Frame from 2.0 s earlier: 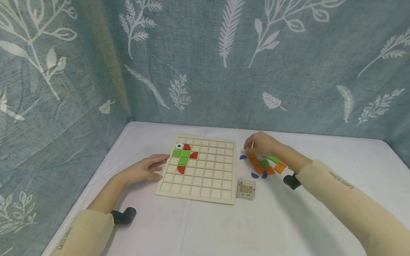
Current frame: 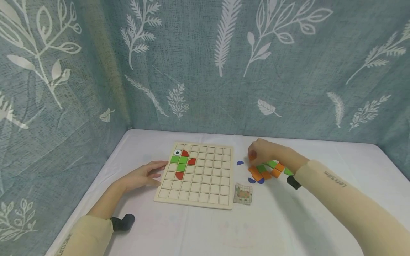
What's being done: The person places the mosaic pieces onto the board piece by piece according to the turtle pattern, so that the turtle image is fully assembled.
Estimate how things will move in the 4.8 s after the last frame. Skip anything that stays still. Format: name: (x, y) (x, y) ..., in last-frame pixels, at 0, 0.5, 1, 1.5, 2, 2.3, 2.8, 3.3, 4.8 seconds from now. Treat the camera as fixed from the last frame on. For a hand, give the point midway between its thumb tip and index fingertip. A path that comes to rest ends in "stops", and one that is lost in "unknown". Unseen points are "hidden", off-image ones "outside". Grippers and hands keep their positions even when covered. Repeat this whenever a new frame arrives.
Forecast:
orange square tile: (252, 156) (258, 155) (246, 156) (226, 156) (205, 160) (196, 162) (191, 166) stops
right hand: (241, 161) (247, 162) (235, 162) (216, 160) (195, 164) (186, 166) (182, 168) stops

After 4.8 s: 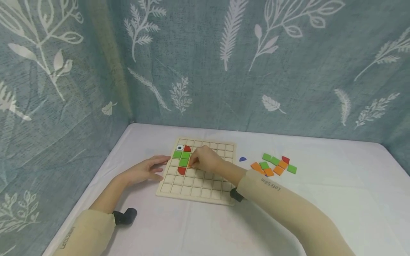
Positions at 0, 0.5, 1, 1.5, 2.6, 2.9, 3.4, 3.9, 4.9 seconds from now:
orange square tile: (255, 166) (255, 166) (255, 166) (255, 166) (256, 167) (256, 166) (256, 165) (255, 164) (245, 158)
right hand: (184, 164) (193, 163) (215, 162) (237, 161) (247, 165) (246, 164) (245, 164) (245, 165) (235, 159)

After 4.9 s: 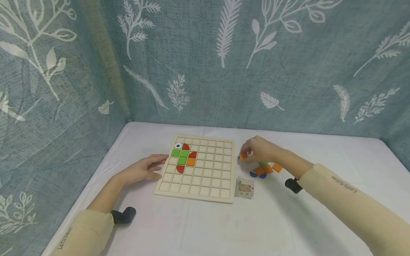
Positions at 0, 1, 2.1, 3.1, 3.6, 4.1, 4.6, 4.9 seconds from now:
orange square tile: (243, 156) (204, 159) (189, 167) stops
right hand: (233, 157) (194, 161) (182, 170) (179, 170) (189, 168) (209, 177) (233, 170) (245, 167)

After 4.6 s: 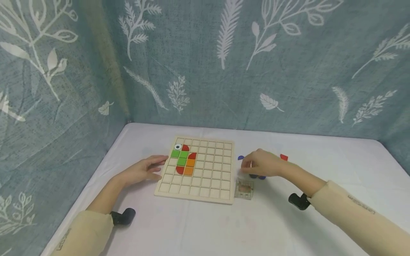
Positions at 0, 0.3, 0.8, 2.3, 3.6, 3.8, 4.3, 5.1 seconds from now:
green square tile: (273, 159) (273, 159) (273, 159) (273, 157) (241, 156) (230, 157) (209, 155) (200, 157)
right hand: (233, 171) (245, 168) (257, 161) (262, 158) (230, 157) (220, 157) (200, 156) (192, 156)

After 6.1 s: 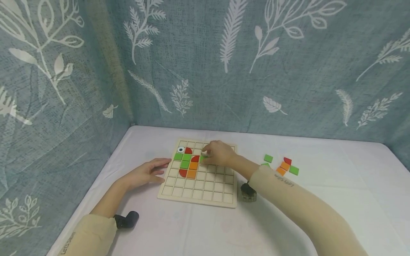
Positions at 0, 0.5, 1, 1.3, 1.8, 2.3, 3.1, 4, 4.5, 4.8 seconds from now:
right hand: (195, 156) (206, 165) (217, 167) (228, 167) (249, 170) (252, 176) (252, 174) (252, 177) (252, 175) (249, 170)

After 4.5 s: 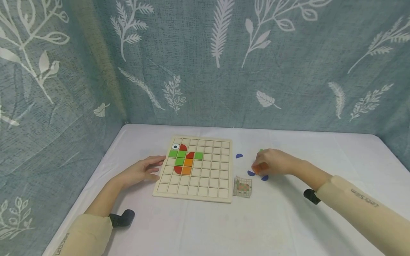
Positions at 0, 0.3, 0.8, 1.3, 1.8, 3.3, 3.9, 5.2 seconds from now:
orange square tile: (258, 169) (255, 165) (239, 155) (223, 160) (204, 163) (198, 165) stops
right hand: (247, 170) (244, 166) (229, 156) (212, 160) (195, 162) (188, 163) (195, 161) (243, 160)

